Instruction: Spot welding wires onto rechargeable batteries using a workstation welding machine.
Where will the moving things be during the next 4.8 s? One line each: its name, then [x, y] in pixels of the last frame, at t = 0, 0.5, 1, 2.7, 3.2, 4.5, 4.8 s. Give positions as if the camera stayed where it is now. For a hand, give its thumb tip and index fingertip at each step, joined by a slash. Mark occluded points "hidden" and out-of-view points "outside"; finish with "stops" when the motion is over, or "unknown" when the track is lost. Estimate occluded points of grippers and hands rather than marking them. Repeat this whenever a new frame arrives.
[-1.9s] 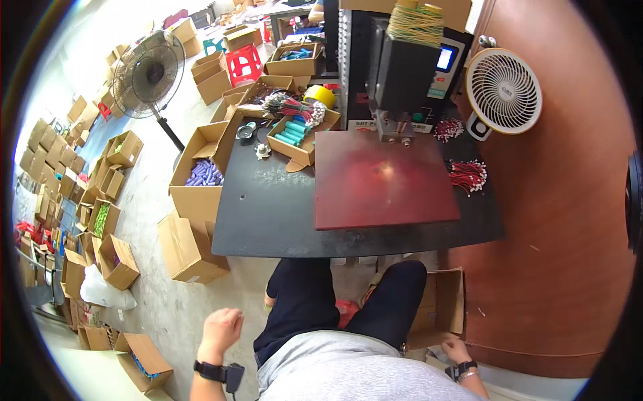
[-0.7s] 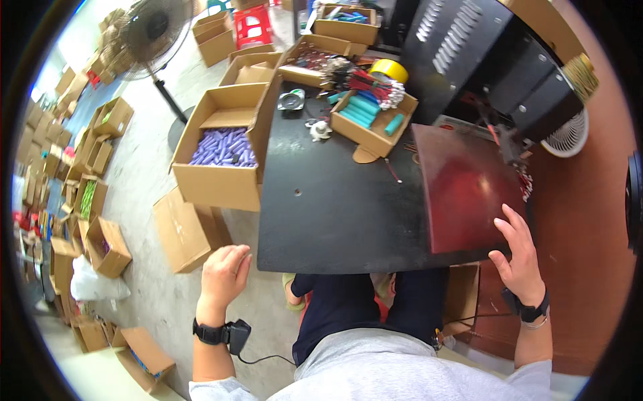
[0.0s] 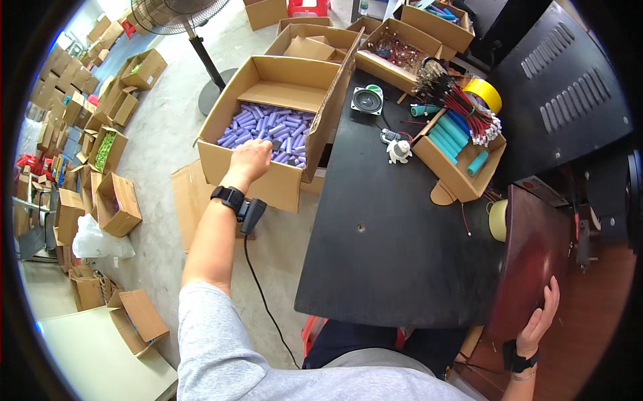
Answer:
left hand: [268, 153]/[266, 149] [301, 320]/[299, 316] outside outside outside [283, 139]/[275, 130] [328, 149]/[322, 145]
right hand: [539, 308]/[547, 284] [547, 308]/[552, 288] [562, 283]/[562, 274] [439, 379]/[435, 373] outside [519, 306]/[518, 301] [524, 310]/[525, 299]

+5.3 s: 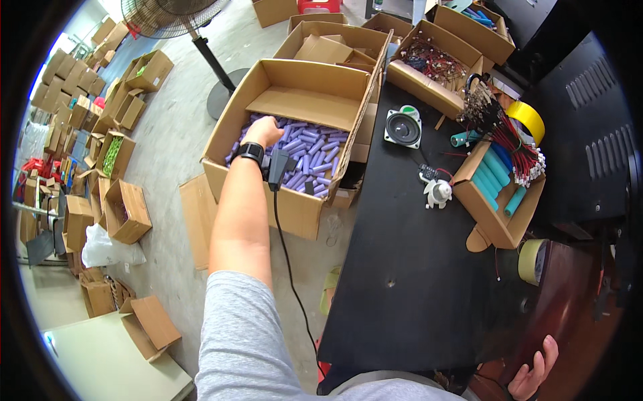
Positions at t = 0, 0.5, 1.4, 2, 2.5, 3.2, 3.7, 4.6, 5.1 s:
bunch of purple batteries: hidden hidden [259, 138] [288, 284] outside outside outside outside outside
left hand: [284, 132]/[276, 128] [283, 144]/[279, 137] [269, 143]/[262, 127] [291, 257]/[294, 257] [465, 391]/[468, 386] outside/[453, 391] outside/[447, 396] outside outside
right hand: [527, 363]/[539, 351] [515, 372]/[522, 360] [514, 361]/[524, 351] [503, 382]/[509, 383] outside outside outside outside outside

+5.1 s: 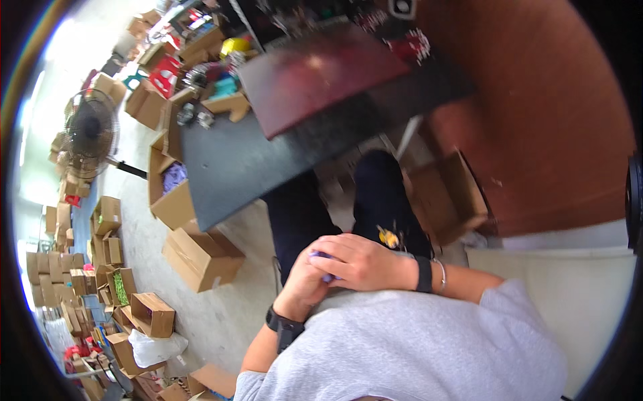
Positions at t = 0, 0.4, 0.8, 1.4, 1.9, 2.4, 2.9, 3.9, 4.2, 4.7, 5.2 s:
bunch of purple batteries: [323, 266] [319, 275] [321, 247] [322, 237] [312, 228] [333, 219] [349, 211] [342, 195] [283, 145] [276, 84] [292, 67]
red and black wire lead: hidden hidden hidden hidden hidden hidden [398, 78] [402, 63] [404, 54] [349, 58] [328, 53]
left hand: [339, 258]/[342, 241] [327, 269]/[330, 254] [327, 246]/[328, 238] [323, 235]/[322, 228] [317, 224]/[315, 217] [340, 217]/[339, 212] [360, 209]/[360, 205] [352, 197]/[352, 189] [293, 144]/[293, 133] [291, 85]/[288, 76] [304, 68]/[300, 61]
right hand: [334, 279]/[317, 258] [335, 294]/[315, 272] [342, 273]/[333, 251] [349, 251]/[343, 230] [419, 122]/[420, 114] [414, 68]/[416, 67] [417, 80]/[419, 80] [434, 60]/[436, 62] [416, 56]/[418, 59] [360, 61]/[362, 65] [336, 53]/[338, 56]

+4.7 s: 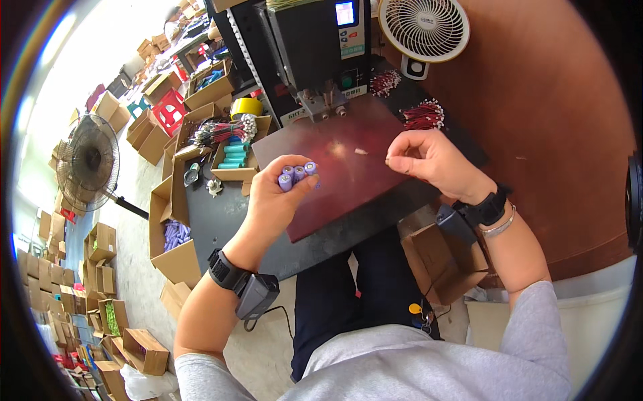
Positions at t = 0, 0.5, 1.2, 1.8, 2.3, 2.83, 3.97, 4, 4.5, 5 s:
bunch of purple batteries: [297, 174] [315, 140] [301, 136] [258, 205] [257, 195] [249, 194] stops
single purple battery: hidden hidden hidden hidden hidden hidden [284, 159] [294, 158] [332, 138] [331, 138]
red and black wire lead: [381, 155] [353, 137] [342, 140] [359, 136] [362, 136] [362, 136] [352, 133] stops
left hand: [314, 178]/[310, 166] [324, 150]/[320, 141] [310, 148]/[300, 135] [272, 209]/[266, 203] [275, 196]/[257, 186] [266, 212]/[245, 193] [275, 165]/[270, 150] [287, 163]/[283, 148] [330, 147]/[324, 133] [330, 146]/[325, 132]
right hand: [393, 161]/[393, 163] [362, 139]/[363, 141] [347, 134]/[341, 138] [360, 128]/[357, 132] [362, 127]/[359, 131] [362, 126]/[361, 130] [359, 134]/[356, 136] [357, 134]/[355, 136] [347, 129]/[344, 133] [347, 125]/[346, 130]

